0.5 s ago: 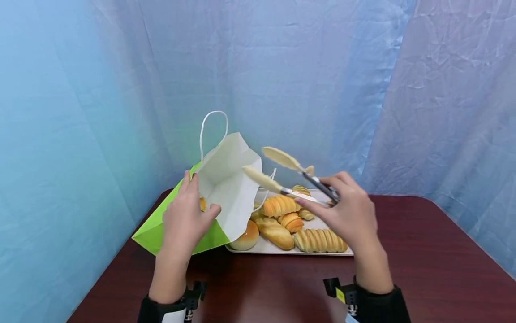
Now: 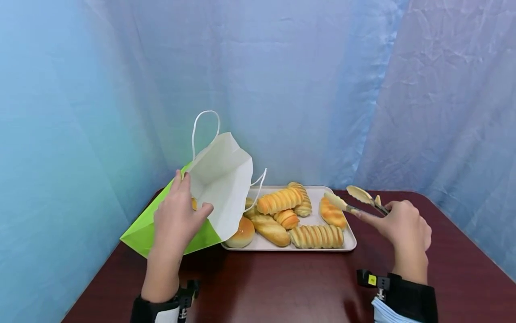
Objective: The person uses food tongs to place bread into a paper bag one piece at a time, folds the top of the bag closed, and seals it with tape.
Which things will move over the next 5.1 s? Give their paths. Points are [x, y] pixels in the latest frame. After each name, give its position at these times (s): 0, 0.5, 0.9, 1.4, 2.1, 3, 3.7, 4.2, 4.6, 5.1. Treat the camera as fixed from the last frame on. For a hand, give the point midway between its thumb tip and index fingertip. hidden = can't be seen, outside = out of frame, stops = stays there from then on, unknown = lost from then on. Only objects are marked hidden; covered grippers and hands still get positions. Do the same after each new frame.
cream-tipped metal tongs: [367, 207] [356, 217] [354, 219] [347, 219] [347, 219] [339, 203] [322, 196] [317, 188] stops
orange striped flat bread: [332, 213] [332, 213] [332, 213] [331, 210] [333, 211] [320, 192] [300, 183] [294, 170] stops
right hand: [367, 217] [360, 227] [359, 229] [351, 229] [351, 232] [346, 207] [332, 198] [328, 191] stops

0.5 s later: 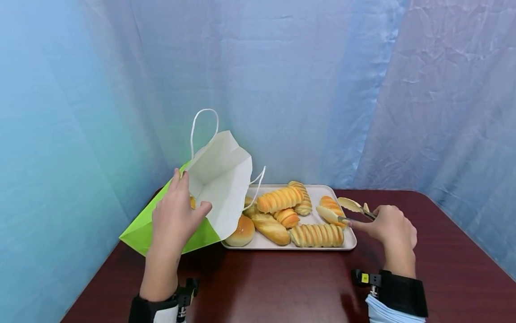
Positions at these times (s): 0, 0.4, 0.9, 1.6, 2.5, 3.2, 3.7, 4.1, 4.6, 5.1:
cream-tipped metal tongs: [356, 216] [355, 218] [347, 218] [348, 218] [339, 201] [322, 194] [317, 187] [316, 187] [315, 185] [315, 182]
orange striped flat bread: [331, 209] [331, 209] [332, 209] [333, 210] [321, 191] [300, 182] [294, 168] [293, 168] [291, 166] [291, 159]
right hand: [361, 226] [359, 228] [351, 228] [352, 231] [347, 206] [332, 197] [328, 190] [327, 189] stops

